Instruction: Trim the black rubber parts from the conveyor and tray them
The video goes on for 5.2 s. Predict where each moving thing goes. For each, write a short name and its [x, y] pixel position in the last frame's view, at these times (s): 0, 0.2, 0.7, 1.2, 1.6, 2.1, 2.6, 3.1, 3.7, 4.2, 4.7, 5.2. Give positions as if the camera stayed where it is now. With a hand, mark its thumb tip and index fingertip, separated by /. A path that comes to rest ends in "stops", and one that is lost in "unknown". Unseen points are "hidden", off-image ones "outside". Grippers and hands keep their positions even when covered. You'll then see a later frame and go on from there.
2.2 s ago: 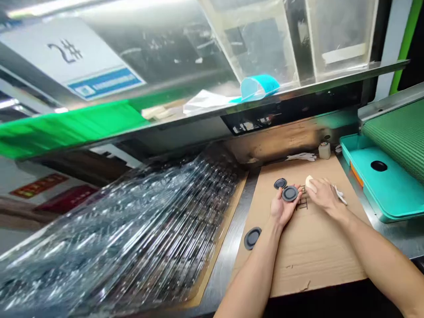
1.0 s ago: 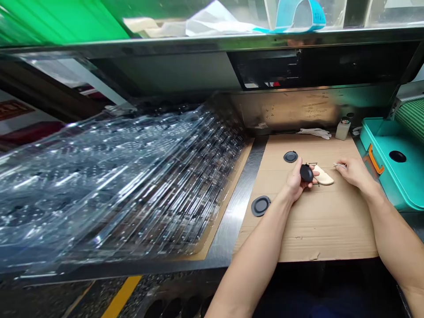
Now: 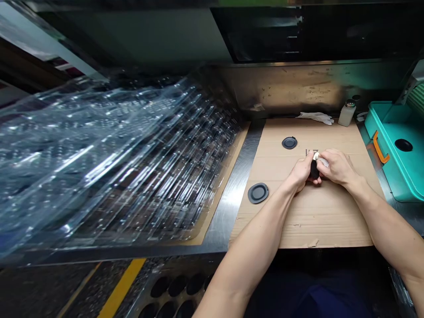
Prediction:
black round rubber cap: [314, 170] [315, 171] [315, 170] [316, 172] [302, 161] [304, 158] [306, 155] [304, 161] [300, 159] [303, 162] stops
cream half-round sponge: [317, 156] [317, 156] [317, 156] [317, 156] [317, 156] [309, 155] [307, 158] [312, 156] [321, 156] [310, 164] [312, 167] [310, 160]
small white cloth: [324, 163] [325, 164] [327, 162] [329, 165] [340, 169] [354, 175] stops
left hand: [314, 147]/[322, 167] [315, 147]/[322, 168] [316, 150]/[323, 168] [318, 150]/[324, 169] [297, 152]/[314, 154] [304, 148]/[309, 148] [303, 148]/[310, 142] [302, 149]/[309, 145] [294, 148]/[300, 143] [301, 149]/[307, 145] stops
right hand: [320, 161]/[321, 165] [320, 162]/[322, 167] [322, 162]/[322, 165] [324, 165]/[323, 169] [334, 151]/[338, 143] [308, 158]/[306, 156] [307, 162]/[304, 155] [312, 167]/[305, 158] [317, 162]/[316, 159] [315, 170]/[306, 163] [310, 172]/[310, 175] [312, 169]/[308, 168]

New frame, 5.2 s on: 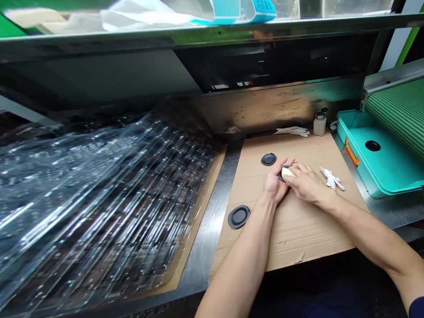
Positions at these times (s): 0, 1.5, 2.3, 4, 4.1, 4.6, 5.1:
black round rubber cap: [284, 173] [234, 200] [244, 217] [241, 218] stops
black round rubber cap: hidden hidden hidden [285, 163] [283, 172] [291, 171] [300, 170]
cream half-round sponge: [288, 173] [304, 160] stops
small white cloth: [332, 179] [317, 157] [319, 161] [317, 154] [316, 153] [323, 107] [320, 111]
left hand: [279, 164]/[284, 158] [229, 189]/[238, 191] [255, 220]/[250, 203] [291, 156]/[291, 155] [287, 162]/[288, 162] unknown
right hand: [290, 181]/[287, 181] [318, 158]/[321, 152] [318, 162]/[321, 160] [316, 157]/[314, 158] [317, 155]/[314, 155] [326, 111]/[325, 109] [326, 114]/[324, 113]

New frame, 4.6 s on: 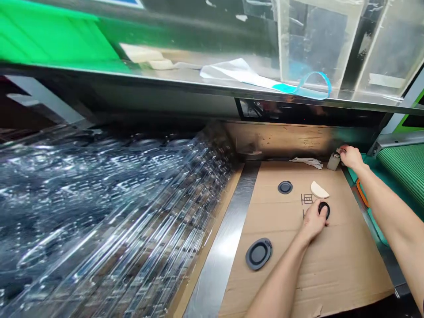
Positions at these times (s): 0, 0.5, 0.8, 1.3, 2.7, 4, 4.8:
black round rubber cap: [309, 204] [316, 204] [314, 202] [311, 200] [320, 213] [312, 207] [312, 208]
small white cloth: [341, 150] [338, 151] [337, 152] [331, 159] [323, 203] [317, 208] [319, 207]
right hand: [341, 152]/[339, 149] [340, 153]/[337, 152] [340, 153]/[338, 151] [331, 161]/[330, 161] [323, 205]/[320, 206] [316, 204]/[313, 206] [315, 204]/[312, 206]

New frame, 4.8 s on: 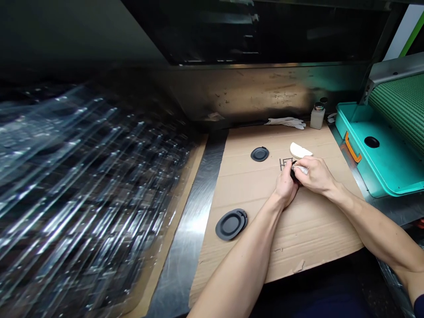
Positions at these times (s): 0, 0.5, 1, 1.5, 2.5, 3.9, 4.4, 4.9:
black round rubber cap: [294, 171] [298, 171] [298, 172] [293, 173] [295, 169] [299, 170] [303, 174] [304, 177]
small white cloth: [301, 169] [304, 167] [301, 164] [307, 162] [320, 157] [309, 162] [318, 155] [317, 159]
left hand: [291, 159]/[302, 160] [291, 158]/[301, 166] [293, 157]/[301, 163] [292, 158]/[301, 162] [287, 158]/[303, 161] [289, 158]/[303, 161] [297, 165]/[303, 164] [309, 186]/[302, 166]
right hand: [296, 166]/[293, 170] [302, 167]/[301, 172] [298, 166]/[298, 172] [298, 170]/[297, 175] [309, 153]/[306, 154] [306, 162]/[303, 163] [313, 154]/[311, 154] [312, 159]/[310, 160]

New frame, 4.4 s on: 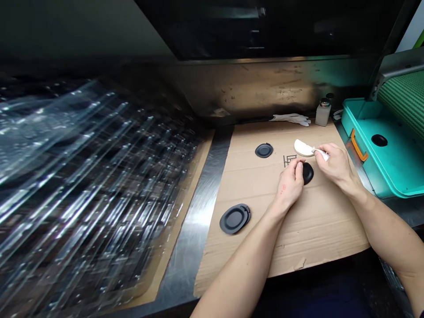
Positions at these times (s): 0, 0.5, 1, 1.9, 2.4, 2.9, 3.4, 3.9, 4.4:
black round rubber cap: [307, 172] [308, 175] [306, 174] [306, 173] [307, 172] [305, 174] [308, 171] [304, 169] [300, 165]
small white cloth: [322, 154] [322, 157] [318, 169] [316, 168] [311, 165] [320, 153] [329, 140] [326, 142] [318, 149]
left hand: [301, 163]/[307, 162] [312, 184]/[306, 164] [314, 182]/[308, 169] [308, 178]/[306, 167] [308, 178]/[305, 168] [309, 177]/[304, 167] [315, 180]/[303, 167] [308, 178]/[301, 164] [307, 173]/[296, 159]
right hand: [318, 152]/[315, 152] [316, 157]/[314, 158] [311, 169]/[311, 172] [309, 169]/[311, 173] [307, 169]/[309, 175] [307, 170]/[309, 177] [320, 138]/[323, 143] [322, 141]/[324, 146] [315, 150]/[310, 145]

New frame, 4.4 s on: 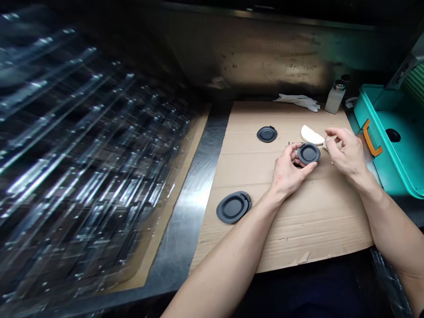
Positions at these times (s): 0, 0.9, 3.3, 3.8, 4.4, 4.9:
black round rubber cap: hidden hidden outside outside [290, 155] [290, 150]
cream half-round sponge: [311, 135] [311, 135] [311, 135] [311, 135] [314, 135] [302, 138]
small white cloth: [329, 139] hidden [347, 163] stops
left hand: [317, 163]/[304, 146] [319, 161]/[305, 139] [325, 168]/[314, 158] [323, 159]/[317, 154] [281, 142]/[296, 137] [279, 138]/[287, 137]
right hand: [328, 139]/[322, 133] [315, 145]/[314, 151] outside outside [302, 140]/[302, 128] [297, 146]/[297, 141]

